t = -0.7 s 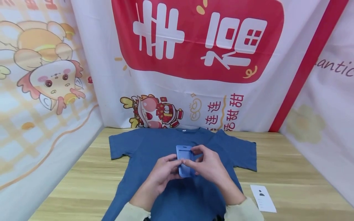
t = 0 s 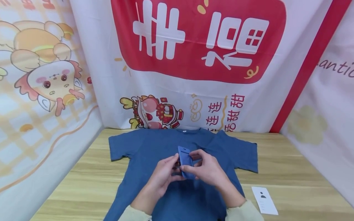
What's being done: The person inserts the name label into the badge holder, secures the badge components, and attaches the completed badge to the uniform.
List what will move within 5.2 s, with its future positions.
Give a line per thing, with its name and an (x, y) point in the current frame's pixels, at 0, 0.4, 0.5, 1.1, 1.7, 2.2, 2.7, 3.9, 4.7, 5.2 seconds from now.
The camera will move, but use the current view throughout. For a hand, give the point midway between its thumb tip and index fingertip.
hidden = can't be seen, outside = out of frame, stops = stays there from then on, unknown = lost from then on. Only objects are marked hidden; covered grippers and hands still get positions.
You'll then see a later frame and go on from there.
blue badge holder frame with clear window: (186, 163) (184, 163) (183, 162) (189, 160) (188, 155) (185, 158) (185, 158) (183, 161) (188, 160) (186, 163)
solid blue badge holder back plate: (186, 163) (184, 163) (183, 162) (189, 160) (188, 155) (185, 158) (185, 158) (183, 161) (188, 160) (186, 163)
left hand: (179, 155) (179, 155) (177, 153) (175, 155) (174, 156) (171, 154) (172, 154) (173, 156) (183, 163) (178, 160)
right hand: (182, 161) (181, 162) (181, 162) (189, 150) (194, 150) (191, 151) (190, 151) (187, 161) (191, 155) (194, 154)

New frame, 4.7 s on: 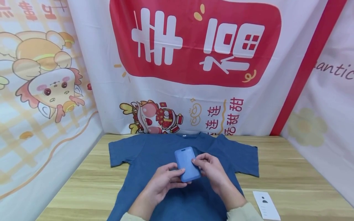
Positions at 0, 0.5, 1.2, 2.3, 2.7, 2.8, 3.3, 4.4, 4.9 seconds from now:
blue badge holder frame with clear window: (188, 164) (186, 168) (186, 164) (180, 164) (177, 162) (176, 162) (175, 162) stops
solid blue badge holder back plate: (188, 164) (186, 168) (186, 164) (188, 163) (194, 161) (195, 161) (196, 161) (204, 161) (202, 171)
left hand: (182, 167) (177, 164) (173, 159) (165, 155) (160, 153) (160, 153) (159, 151) (155, 150) (156, 152)
right hand: (191, 159) (194, 158) (193, 159) (194, 157) (200, 155) (200, 155) (201, 153) (209, 153) (205, 158)

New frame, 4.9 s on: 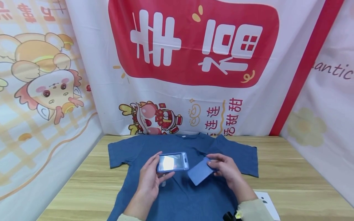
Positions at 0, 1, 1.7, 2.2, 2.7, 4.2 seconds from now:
solid blue badge holder back plate: (201, 171) (203, 177) (205, 176) (205, 177) (202, 178) (206, 177)
white printed name card: (268, 206) (268, 206) (268, 206) (268, 206) (268, 206) (262, 198)
right hand: (205, 158) (206, 169) (210, 169) (210, 171) (201, 171) (255, 188)

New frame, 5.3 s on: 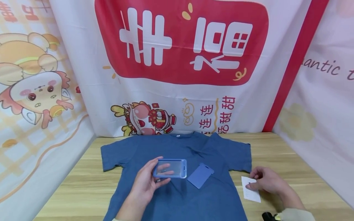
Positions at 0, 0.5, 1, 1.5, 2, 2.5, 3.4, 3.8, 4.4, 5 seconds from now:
blue badge holder frame with clear window: (170, 168) (171, 169) (171, 169) (172, 170) (171, 170) (173, 171) (177, 173) (178, 174) (180, 174) (182, 175)
white printed name card: (251, 189) (248, 186) (246, 182) (249, 172) (215, 166) (207, 171) (205, 175) (202, 172) (200, 173) (198, 175)
left hand: (156, 158) (157, 158) (156, 159) (157, 159) (157, 159) (159, 160) (162, 161) (163, 161) (165, 162) (168, 163)
right hand: (245, 181) (246, 177) (246, 173) (251, 166) (223, 162) (210, 165) (206, 163) (203, 162) (202, 164) (200, 166)

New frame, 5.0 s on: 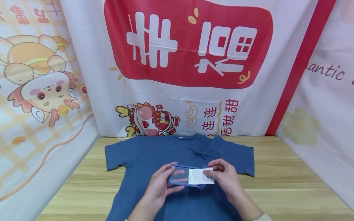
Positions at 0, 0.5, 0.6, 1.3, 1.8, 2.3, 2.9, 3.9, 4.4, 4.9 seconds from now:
blue badge holder frame with clear window: (185, 176) (188, 178) (189, 179) (186, 176) (187, 178) (186, 178) (188, 178) (189, 180) stops
white printed name card: (201, 176) (193, 179) (192, 179) (187, 176) (188, 178) (188, 177) (188, 178) (188, 180) stops
left hand: (172, 164) (178, 169) (179, 170) (174, 168) (176, 170) stops
right hand: (203, 167) (197, 170) (196, 171) (197, 173) (192, 180) (193, 179) (194, 180) (191, 177) stops

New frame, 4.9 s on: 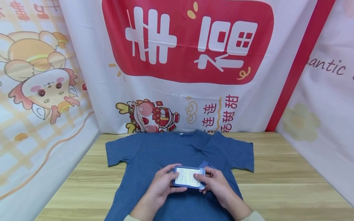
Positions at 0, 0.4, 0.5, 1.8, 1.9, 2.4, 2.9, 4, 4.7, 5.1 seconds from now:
blue badge holder frame with clear window: (189, 177) (189, 178) (189, 178) (188, 178) (188, 178) (188, 177) (184, 173) (178, 167) (182, 171) (182, 172)
solid blue badge holder back plate: (206, 166) (206, 166) (206, 166) (206, 166) (206, 166) (206, 166) (206, 166) (200, 174) (204, 173) (205, 173)
white printed name card: (188, 177) (188, 178) (188, 178) (187, 177) (187, 177) (187, 177) (182, 173) (176, 167) (180, 171) (180, 172)
left hand: (176, 167) (177, 167) (177, 167) (177, 167) (176, 167) (176, 168) (171, 164) (165, 160) (169, 163) (169, 163)
right hand: (191, 173) (191, 173) (191, 173) (191, 174) (191, 174) (192, 175) (192, 172) (205, 169) (205, 169) (208, 167)

